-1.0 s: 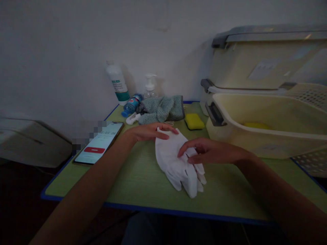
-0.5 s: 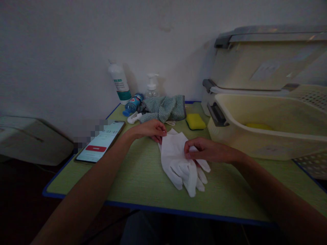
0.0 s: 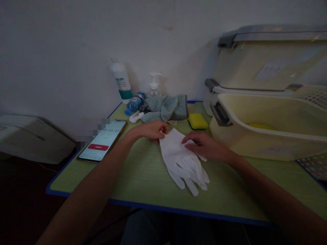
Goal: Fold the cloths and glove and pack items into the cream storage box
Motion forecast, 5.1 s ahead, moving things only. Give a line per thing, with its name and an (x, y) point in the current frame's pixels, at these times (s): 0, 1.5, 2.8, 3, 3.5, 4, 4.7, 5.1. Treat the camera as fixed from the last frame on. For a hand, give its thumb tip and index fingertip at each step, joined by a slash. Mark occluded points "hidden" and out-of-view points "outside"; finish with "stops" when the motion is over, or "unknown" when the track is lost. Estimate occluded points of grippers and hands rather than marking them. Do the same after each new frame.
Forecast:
pair of white fabric gloves: (181, 159) (184, 162) (183, 159) (183, 158) (184, 159) (185, 157) (194, 107) (190, 125)
left hand: (162, 138)/(165, 136) (172, 136)/(170, 132) (177, 138)/(172, 130) (177, 136)/(173, 129) (178, 140)/(177, 134) (185, 136)/(181, 131) (155, 103)/(168, 111) (157, 104)/(171, 113)
right hand: (186, 145)/(182, 145) (188, 135)/(187, 135) (187, 136)/(188, 133) (188, 136)/(188, 134) (188, 137)/(191, 138) (185, 135)/(185, 130) (194, 98)/(199, 75) (193, 100)/(200, 72)

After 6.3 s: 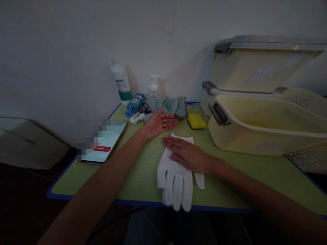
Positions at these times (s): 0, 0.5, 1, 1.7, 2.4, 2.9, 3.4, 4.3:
pair of white fabric gloves: (177, 166) (183, 151) (183, 151) (184, 151) (184, 152) (184, 152) (183, 147) (184, 147)
left hand: (162, 109)/(173, 117) (175, 127)/(171, 131) (166, 151)/(162, 150) (167, 151)/(164, 150) (166, 152)/(164, 148) (169, 152)/(167, 148) (167, 144)/(171, 131) (172, 140)/(170, 137)
right hand: (169, 156)/(162, 144) (178, 140)/(178, 128) (180, 140)/(179, 130) (179, 141)/(179, 130) (179, 141)/(179, 130) (180, 141)/(179, 130) (187, 138)/(187, 136) (189, 139)/(189, 137)

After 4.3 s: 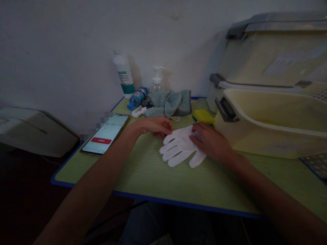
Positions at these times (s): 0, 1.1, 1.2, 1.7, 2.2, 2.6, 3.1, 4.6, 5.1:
pair of white fabric gloves: (185, 144) (186, 144) (186, 144) (186, 144) (181, 139) (181, 137) (180, 136) (177, 137) (177, 137)
left hand: (173, 135)/(172, 133) (172, 135)/(174, 136) (172, 134)/(173, 137) (172, 134)/(172, 134) (164, 127)/(170, 126) (169, 120)/(174, 119) (191, 140)/(188, 124) (175, 136)/(174, 123) (173, 131)/(175, 131)
right hand: (192, 136)/(192, 133) (192, 136)/(192, 133) (193, 136)/(192, 133) (193, 136)/(192, 133) (194, 135)/(191, 136) (196, 132)/(187, 130) (197, 133)/(188, 124) unknown

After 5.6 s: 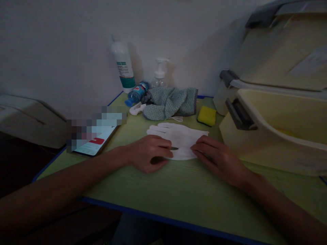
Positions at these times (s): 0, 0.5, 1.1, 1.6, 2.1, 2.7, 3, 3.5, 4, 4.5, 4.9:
left hand: (166, 157)/(171, 159) (171, 161)/(171, 163) (165, 135)/(164, 139) (154, 146)/(152, 148) (154, 144)/(153, 146) (154, 143)/(153, 148) (152, 143)/(153, 147) (153, 147)/(163, 154) (149, 147)/(154, 152) (151, 144)/(156, 147) (153, 142)/(154, 143)
right hand: (196, 149)/(190, 152) (187, 164)/(187, 162) (194, 161)/(186, 161) stops

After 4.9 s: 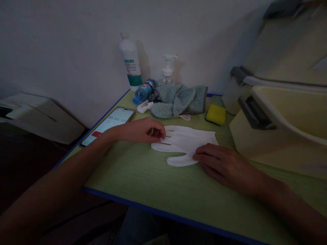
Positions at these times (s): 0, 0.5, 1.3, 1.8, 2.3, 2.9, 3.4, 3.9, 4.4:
left hand: (161, 141)/(162, 142) (156, 138)/(157, 141) (157, 150)/(157, 146) (158, 146)/(157, 145) (155, 151)/(154, 149) (154, 156)/(158, 153) (157, 155)/(155, 156) (156, 150)/(151, 154) (155, 153)/(152, 155)

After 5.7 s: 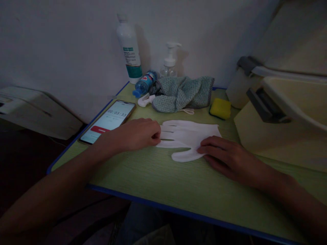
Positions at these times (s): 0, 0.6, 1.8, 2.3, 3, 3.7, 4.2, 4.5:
pair of white fabric gloves: (189, 137) (189, 136) (190, 135) (194, 136) (194, 138) (194, 137) (189, 162) (190, 161)
left hand: (155, 139)/(152, 144) (160, 137)/(163, 144) (188, 152)/(194, 157) (191, 141)/(195, 144) (198, 144)/(194, 126) (197, 147)/(195, 145) (197, 149)/(196, 153) (196, 149)/(194, 144)
right hand: (206, 155)/(197, 153) (206, 154)/(197, 153) (208, 157)/(202, 159) (208, 158)/(206, 164) (209, 159)/(204, 162) (205, 161)/(195, 159) (214, 153)/(208, 157) (210, 149)/(207, 153)

